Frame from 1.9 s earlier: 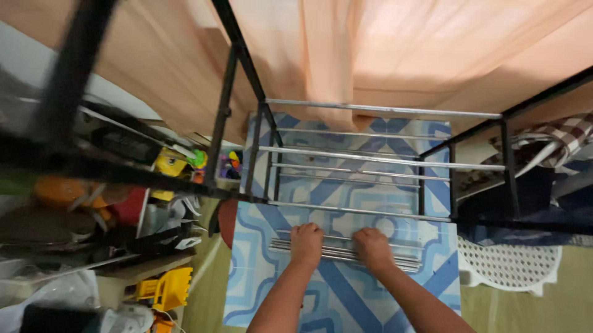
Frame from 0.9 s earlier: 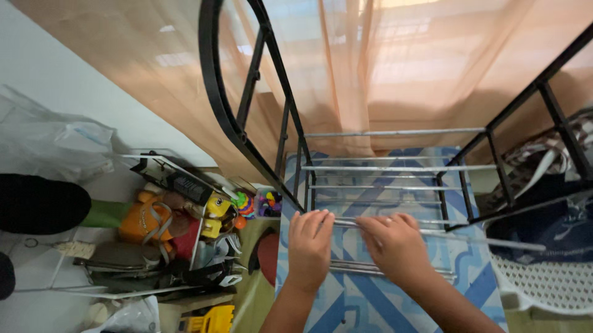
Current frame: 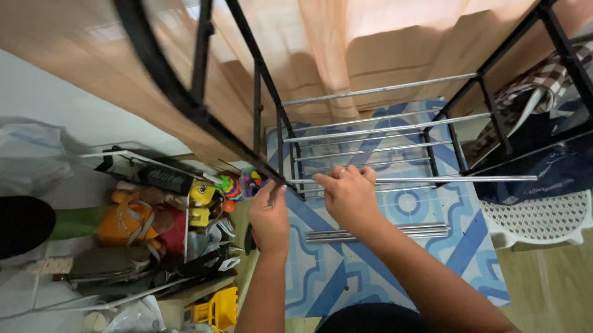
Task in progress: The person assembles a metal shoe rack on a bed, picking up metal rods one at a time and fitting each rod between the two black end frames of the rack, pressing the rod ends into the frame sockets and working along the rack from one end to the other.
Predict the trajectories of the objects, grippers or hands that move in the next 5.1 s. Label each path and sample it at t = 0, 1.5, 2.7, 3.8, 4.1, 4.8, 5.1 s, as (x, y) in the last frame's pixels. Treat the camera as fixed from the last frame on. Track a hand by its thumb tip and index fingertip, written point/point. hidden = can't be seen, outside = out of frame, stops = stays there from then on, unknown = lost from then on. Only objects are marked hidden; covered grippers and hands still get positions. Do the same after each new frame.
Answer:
silver metal rod: (412, 179) (403, 166) (424, 181) (407, 168) stops
left hand: (283, 187)/(278, 179) (284, 184)/(280, 179) (530, 189)/(541, 174) (493, 162)/(501, 161) (496, 162)/(506, 159) (526, 161)/(525, 154) (525, 155)/(535, 153)
right hand: (328, 185)/(316, 178) (329, 179)/(312, 172) (544, 175)/(556, 172) (531, 160)/(537, 134) (532, 155)/(546, 153) (535, 161)/(536, 149) (536, 156)/(537, 145)

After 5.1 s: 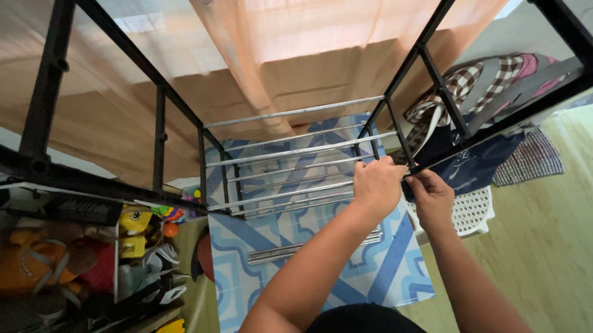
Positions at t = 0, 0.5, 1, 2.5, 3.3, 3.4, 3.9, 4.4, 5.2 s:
left hand: (397, 176)/(405, 173) (404, 177)/(414, 171) (403, 180)/(414, 176) (407, 178)/(417, 175) (410, 176)/(421, 173) (412, 176)/(421, 174) (410, 175)/(416, 172) (410, 175)/(417, 173) (415, 175)/(421, 173)
right hand: (409, 175)/(410, 166) (411, 177)/(411, 170) (416, 178)/(415, 170) stops

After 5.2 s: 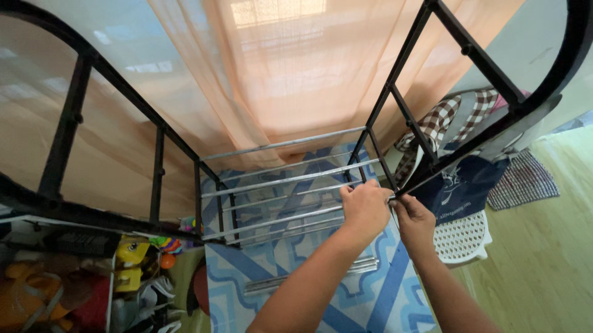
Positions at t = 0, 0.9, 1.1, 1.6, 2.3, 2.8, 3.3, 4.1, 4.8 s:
left hand: (386, 201)/(393, 198) (387, 200)/(392, 197) (386, 199)/(390, 200) (386, 198)/(389, 199) (387, 196)/(391, 199) (383, 200)/(388, 199) (386, 193)/(389, 193) (388, 190)/(393, 186) (226, 259)/(195, 249)
right hand: (394, 202)/(393, 194) (398, 202)/(396, 194) (397, 201)/(396, 195) (398, 200)/(396, 193) (399, 200)/(397, 194) (397, 197)/(398, 192) (391, 191)/(393, 179) (396, 196)/(395, 183) (394, 210)/(404, 185)

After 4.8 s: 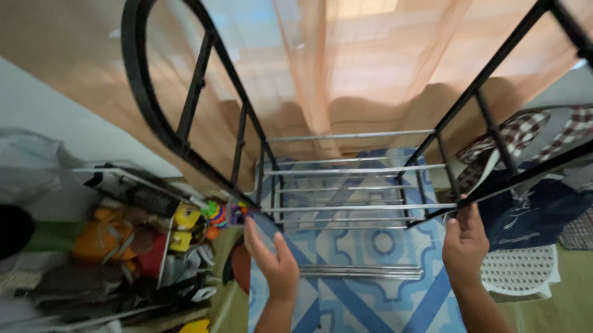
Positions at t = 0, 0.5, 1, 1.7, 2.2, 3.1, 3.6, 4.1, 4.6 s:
silver metal rod: hidden hidden hidden (341, 252) (348, 252) (408, 248) (379, 225) (379, 221) (388, 216)
left hand: (279, 234)/(254, 219) (261, 235)/(246, 214) (315, 269)/(314, 267) (323, 249)/(324, 250) (313, 254)/(315, 254) (228, 244)/(211, 228) (226, 213)/(220, 200) (226, 209)/(222, 199) (228, 207)/(224, 198)
right hand: (453, 220)/(469, 196) (445, 233)/(457, 206) (347, 256)/(347, 251) (338, 245)/(337, 245) (353, 250)/(350, 247) (319, 246)/(303, 229) (291, 222)/(279, 210) (293, 220)/(282, 209) (285, 219)/(279, 204)

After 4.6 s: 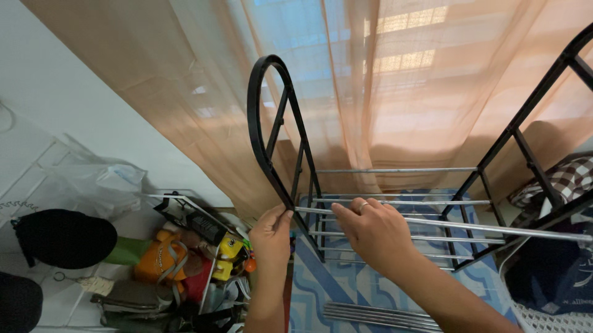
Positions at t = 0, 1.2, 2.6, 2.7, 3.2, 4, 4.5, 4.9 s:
silver metal rod: (443, 223) (413, 137) (428, 144) (428, 144) (414, 141) (397, 123) (393, 119) (393, 119)
left hand: (288, 212)/(286, 204) (302, 139)/(302, 138) (297, 151)/(302, 142) (296, 154)/(301, 146) (297, 153)/(301, 145) (283, 139)/(283, 137) (285, 185)/(276, 170) (485, 146)/(487, 120)
right hand: (343, 221)/(338, 208) (330, 130)/(327, 131) (328, 144)/(328, 145) (328, 144)/(327, 145) (322, 142)/(325, 147) (326, 126)/(325, 122) (398, 134)/(398, 128) (524, 146)/(528, 129)

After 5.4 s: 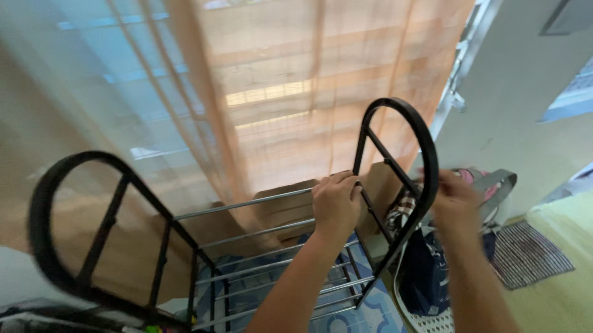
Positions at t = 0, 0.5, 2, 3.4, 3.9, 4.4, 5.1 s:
left hand: (359, 188)/(357, 179) (358, 180)/(359, 175) (344, 179)/(347, 176) (345, 179)/(347, 174) (335, 181)/(334, 186) (332, 173)/(332, 177) (314, 267)/(312, 263)
right hand: (426, 180)/(422, 171) (360, 177)/(351, 163) (359, 179)/(351, 175) (357, 181)/(352, 174) (356, 182)/(352, 175) (352, 172)/(347, 167) (408, 234)/(407, 234)

